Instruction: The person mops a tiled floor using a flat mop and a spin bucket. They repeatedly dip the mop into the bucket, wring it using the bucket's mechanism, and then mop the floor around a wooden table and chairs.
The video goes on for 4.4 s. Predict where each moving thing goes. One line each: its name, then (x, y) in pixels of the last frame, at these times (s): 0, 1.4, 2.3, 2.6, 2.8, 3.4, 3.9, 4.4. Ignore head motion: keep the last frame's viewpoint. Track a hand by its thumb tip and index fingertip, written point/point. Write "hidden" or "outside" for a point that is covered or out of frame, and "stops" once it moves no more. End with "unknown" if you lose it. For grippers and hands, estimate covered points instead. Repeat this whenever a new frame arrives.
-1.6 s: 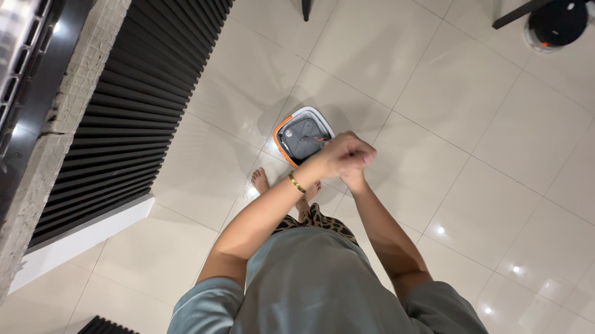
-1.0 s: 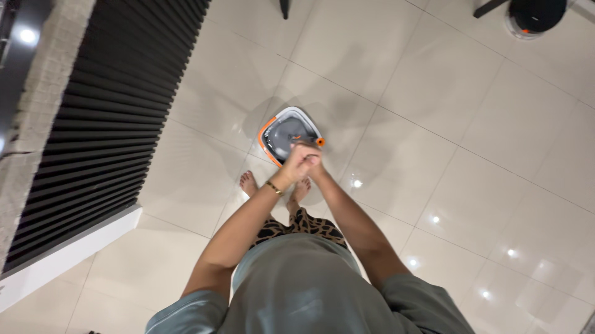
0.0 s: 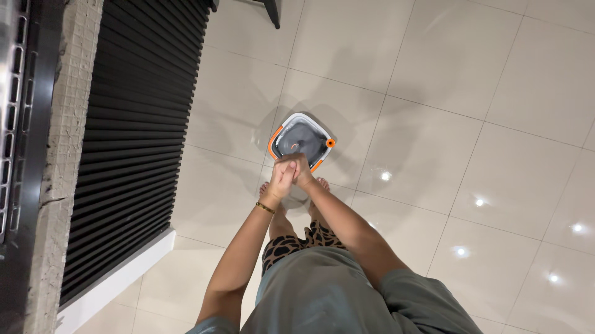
flat mop with gray head and metal handle: (298, 144) (295, 140) (293, 141) (292, 143) (287, 141) (288, 145) (285, 136) (288, 151)
left hand: (295, 161)/(291, 175) (303, 171)/(299, 182) (302, 166)/(299, 173) (302, 163)/(303, 171) (302, 186)/(300, 190) (296, 166)/(296, 174) (294, 167)/(295, 176) (272, 184)/(280, 169)
right hand: (279, 169)/(281, 165) (283, 176)/(291, 175) (288, 175)/(298, 171) (285, 170)/(292, 171) (283, 179)/(295, 180) (279, 175)/(288, 173) (284, 171)/(294, 171) (279, 179)/(292, 184)

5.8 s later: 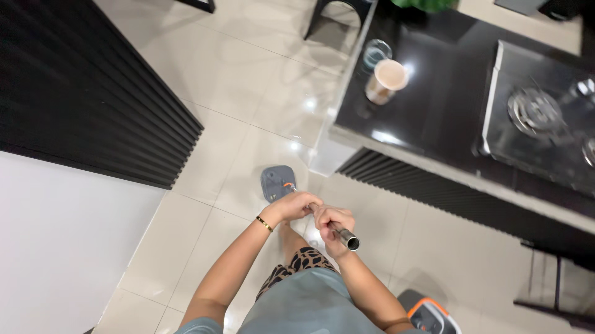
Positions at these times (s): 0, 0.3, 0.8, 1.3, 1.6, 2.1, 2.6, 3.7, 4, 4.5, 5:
flat mop with gray head and metal handle: (288, 188) (245, 118) (211, 36) outside outside outside outside outside outside outside outside
left hand: (308, 210)/(319, 206) (276, 144)/(283, 136) (247, 64)/(252, 55) outside outside outside outside outside outside outside outside
right hand: (324, 230)/(326, 228) (302, 124)/(286, 133) outside/(247, 21) outside outside outside outside outside outside outside outside

